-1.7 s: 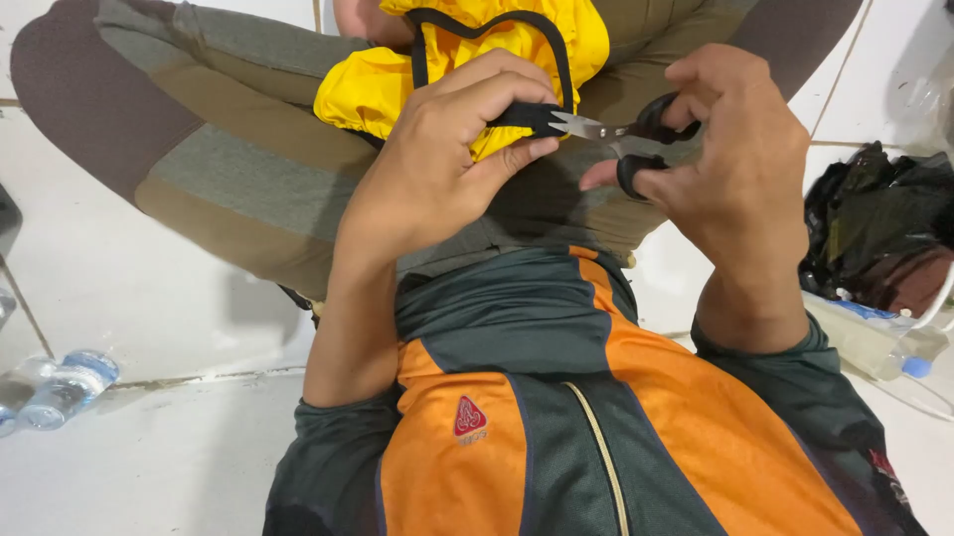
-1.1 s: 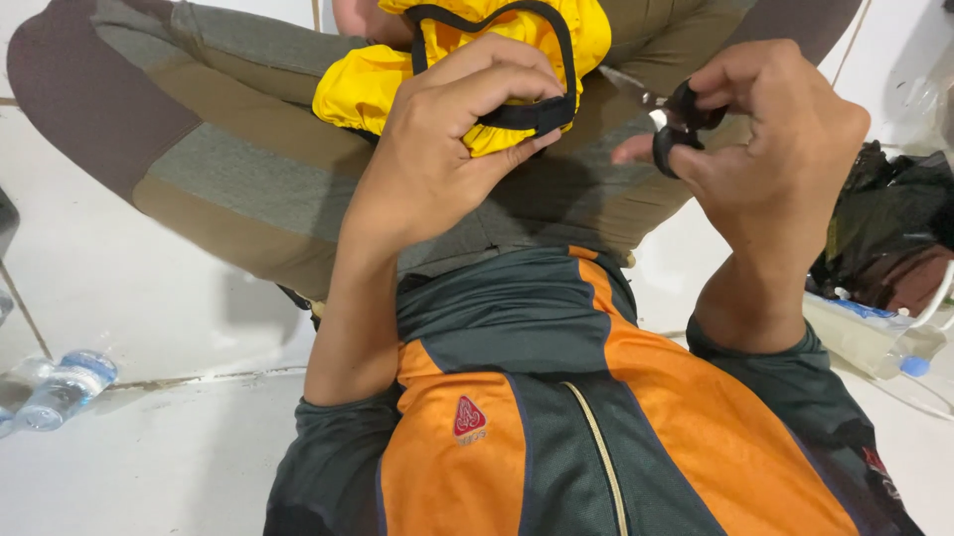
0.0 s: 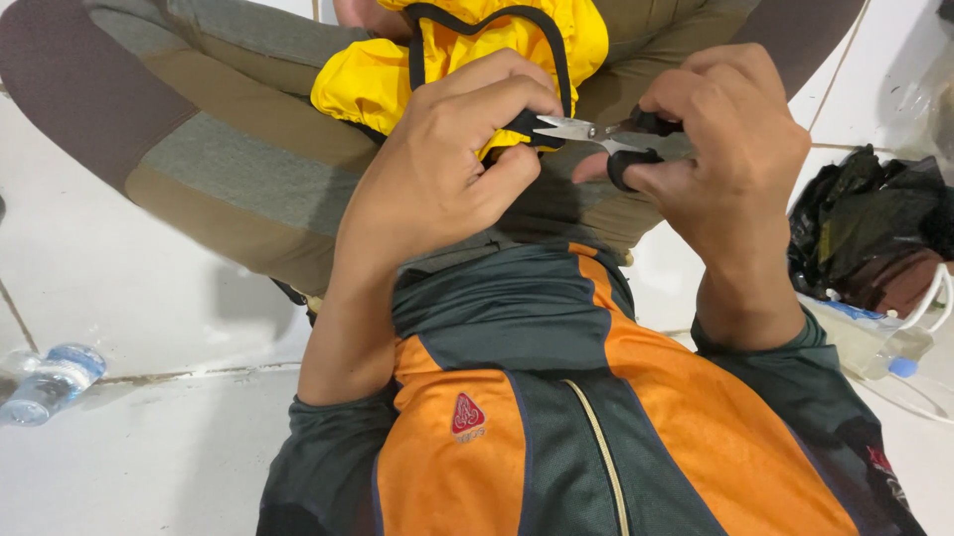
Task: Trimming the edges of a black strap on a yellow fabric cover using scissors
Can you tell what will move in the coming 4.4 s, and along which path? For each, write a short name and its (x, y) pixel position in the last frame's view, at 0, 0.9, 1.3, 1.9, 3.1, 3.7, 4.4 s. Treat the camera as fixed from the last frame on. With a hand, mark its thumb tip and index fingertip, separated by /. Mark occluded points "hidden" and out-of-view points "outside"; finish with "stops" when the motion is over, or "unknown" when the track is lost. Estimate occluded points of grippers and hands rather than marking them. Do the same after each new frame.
yellow fabric cover with black strap: (470, 48) (468, 47) (466, 52) (460, 60) (489, 51) (533, 55) (534, 59)
black-handled scissors: (604, 136) (634, 111) (608, 130) (604, 130) (675, 89) (687, 90) (667, 124)
left hand: (523, 152)/(548, 117) (527, 143)/(540, 112) (529, 157)/(538, 122) (521, 156)/(529, 125) (572, 141)/(563, 104) (498, 56)/(515, 63) (499, 63)/(501, 59)
right hand: (573, 152)/(644, 107) (593, 149)/(685, 60) (581, 156)/(649, 96) (582, 133)/(638, 97) (581, 136)/(671, 13) (591, 130)/(692, 15) (587, 145)/(702, 32)

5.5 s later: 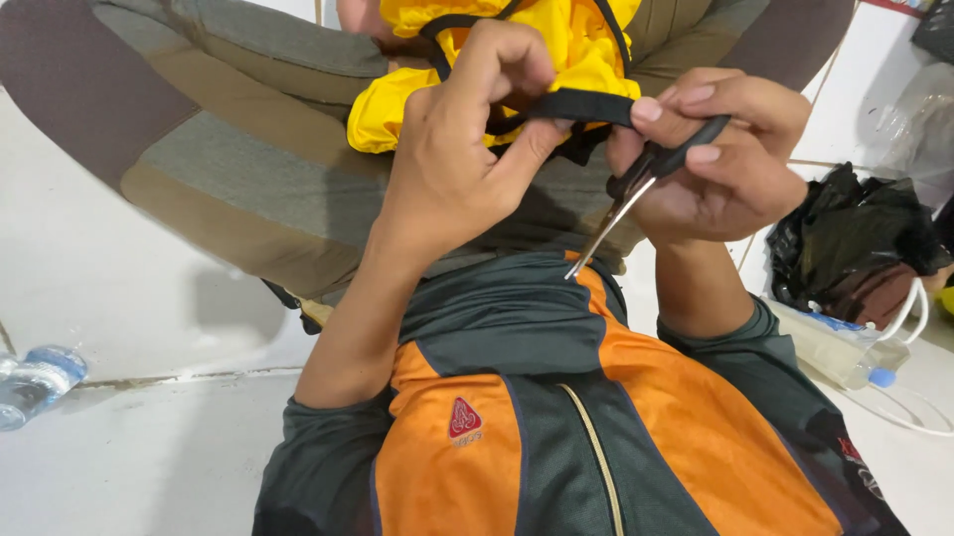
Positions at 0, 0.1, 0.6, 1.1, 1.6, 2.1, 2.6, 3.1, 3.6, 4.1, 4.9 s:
yellow fabric cover with black strap: (549, 60) (554, 65) (534, 47) (538, 49) (540, 56) (531, 56) (527, 41) (530, 42) (527, 40) (526, 23) (489, 11)
black-handled scissors: (638, 186) (636, 190) (685, 113) (644, 123) (642, 121) (636, 125) (643, 115) (629, 120) (621, 119) (632, 126) (658, 153)
left hand: (558, 129)/(535, 65) (591, 160)/(574, 39) (556, 108)/(502, 31) (563, 118)/(496, 36) (566, 117)/(496, 36) (561, 112)/(492, 36) (554, 112)/(480, 32) (555, 106)/(493, 22) (549, 101)/(488, 17) (556, 97)/(494, 14) (593, 99)/(601, 70)
right hand: (618, 117)/(715, 153) (622, 125)/(704, 161) (585, 166)/(783, 51) (577, 159)/(740, 69) (591, 141)/(726, 72) (582, 139)/(680, 144) (574, 159)/(731, 62) (571, 149)/(712, 69) (557, 158)/(691, 68) (565, 156)/(684, 70) (596, 123)/(742, 64)

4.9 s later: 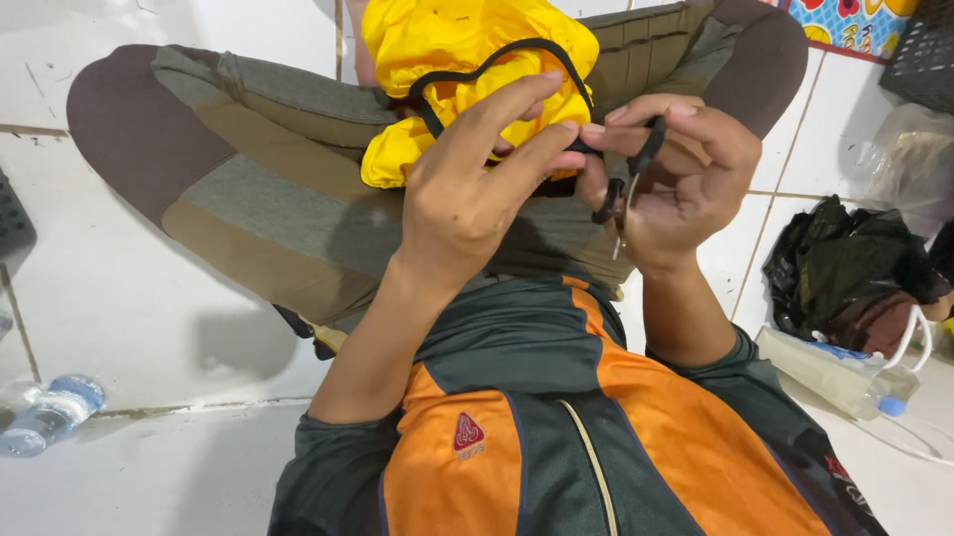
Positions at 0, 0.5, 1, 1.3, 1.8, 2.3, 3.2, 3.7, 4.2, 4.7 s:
yellow fabric cover with black strap: (480, 74) (519, 84) (574, 100) (521, 92) (529, 105) (521, 128) (527, 123) (544, 126) (546, 137) (550, 138)
black-handled scissors: (626, 186) (702, 207) (830, 182) (792, 130) (719, 180) (784, 91) (697, 244) (756, 227) (861, 102) (873, 93)
left hand: (569, 142)/(573, 120) (574, 142)/(574, 119) (488, 75)/(502, 57) (451, 55)/(457, 33) (439, 39)/(444, 20) (457, 83)/(448, 86) outside outside (412, 91)/(417, 77) (412, 95)/(432, 82)
right hand: (574, 162)/(686, 114) (658, 135)/(776, 158) (765, 94)/(794, 89) (740, 69)/(872, 92) (702, 123)/(800, 154) (701, 95)/(801, 23) (678, 179)/(728, 217) (724, 145)/(758, 169) (778, 84)/(864, 54) (805, 75)/(878, 36)

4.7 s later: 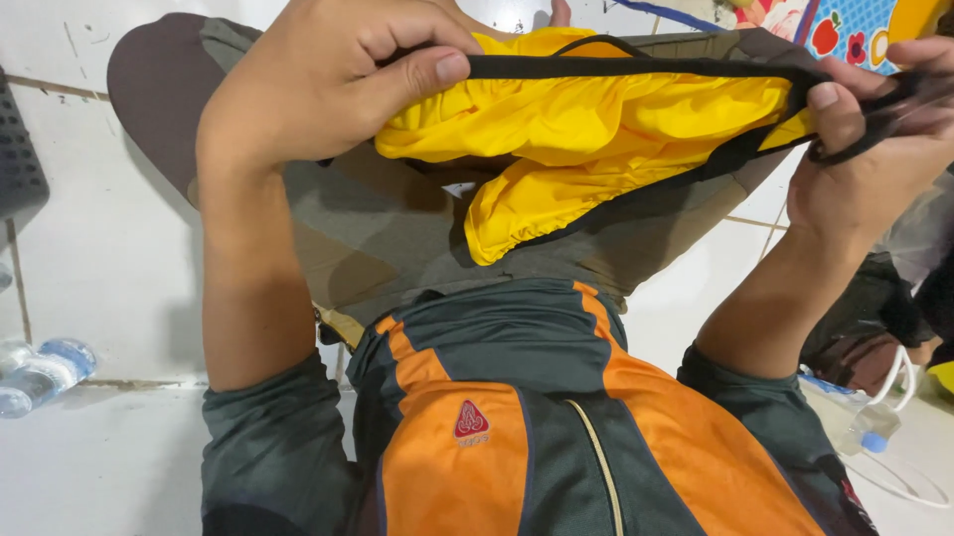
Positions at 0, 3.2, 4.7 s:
yellow fabric cover with black strap: (581, 127) (587, 131) (498, 125)
black-handled scissors: (899, 107) (777, 251) (784, 227)
left hand: (458, 64)/(478, 54) outside (402, 4)/outside
right hand: (832, 88)/(908, 51) (770, 271)/(725, 222) (671, 257)/(693, 167)

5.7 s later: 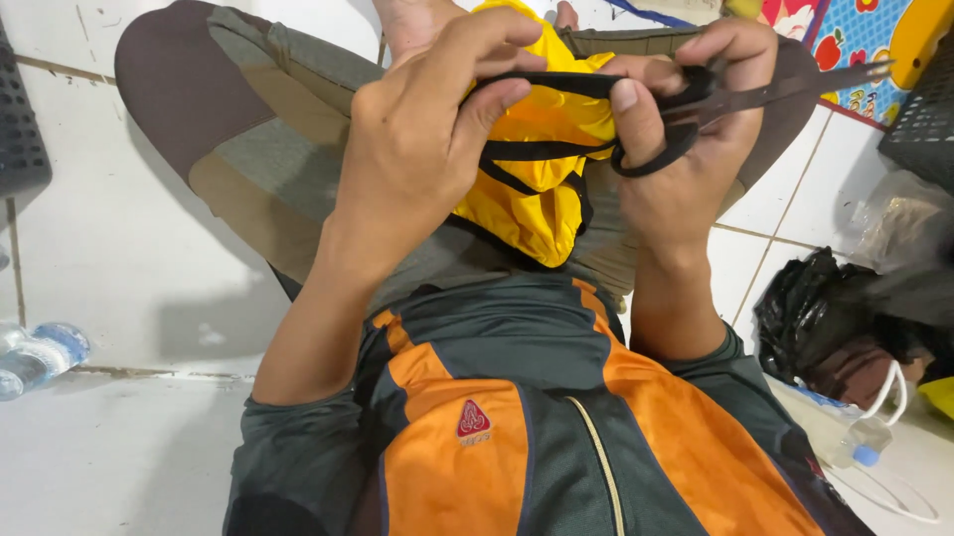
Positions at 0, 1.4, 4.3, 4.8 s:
yellow fabric cover with black strap: (540, 141) hidden (413, 106) (496, 87)
black-handled scissors: (715, 103) (782, 208) (638, 250) (638, 250)
right hand: (624, 87)/(694, 56) (741, 199)/(772, 213) (623, 77)/(610, 61) (622, 85)/(618, 62)

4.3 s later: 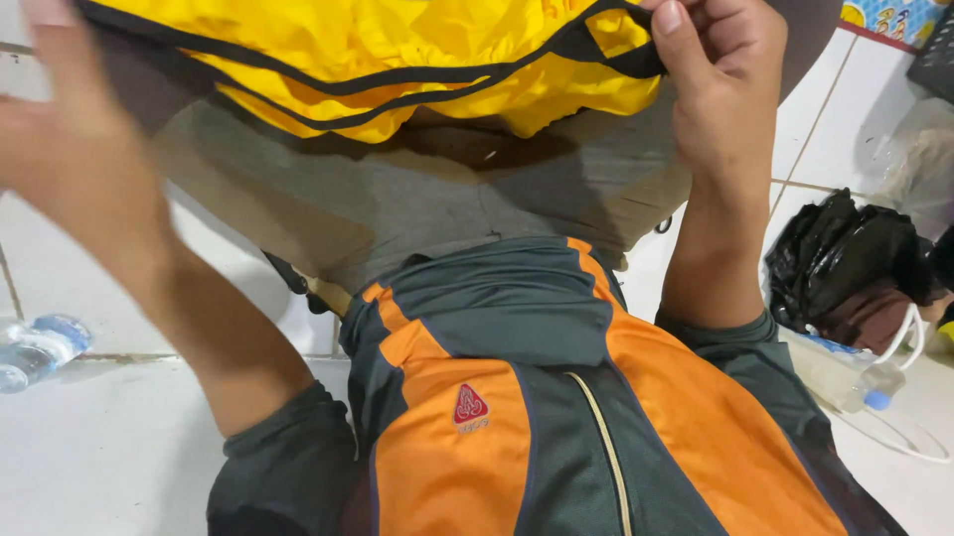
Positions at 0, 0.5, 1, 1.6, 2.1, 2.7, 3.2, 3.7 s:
yellow fabric cover with black strap: (417, 52) (514, 28) (495, 14) (483, 13) (473, 15) (466, 13) (470, 14) (512, 37)
left hand: (44, 8)/(3, 23) (521, 52)/(541, 34) (547, 107)/(561, 72) (543, 98)/(561, 61) (555, 95)/(569, 56) (558, 111)/(568, 68) (547, 103)/(561, 62) (523, 54)/(511, 38)
right hand: (665, 14)/outside (664, 23)/outside (673, 26)/outside (590, 78)/(622, 50) (575, 97)/(605, 59) (677, 50)/(685, 43) (691, 23)/outside (571, 128)/(575, 99)

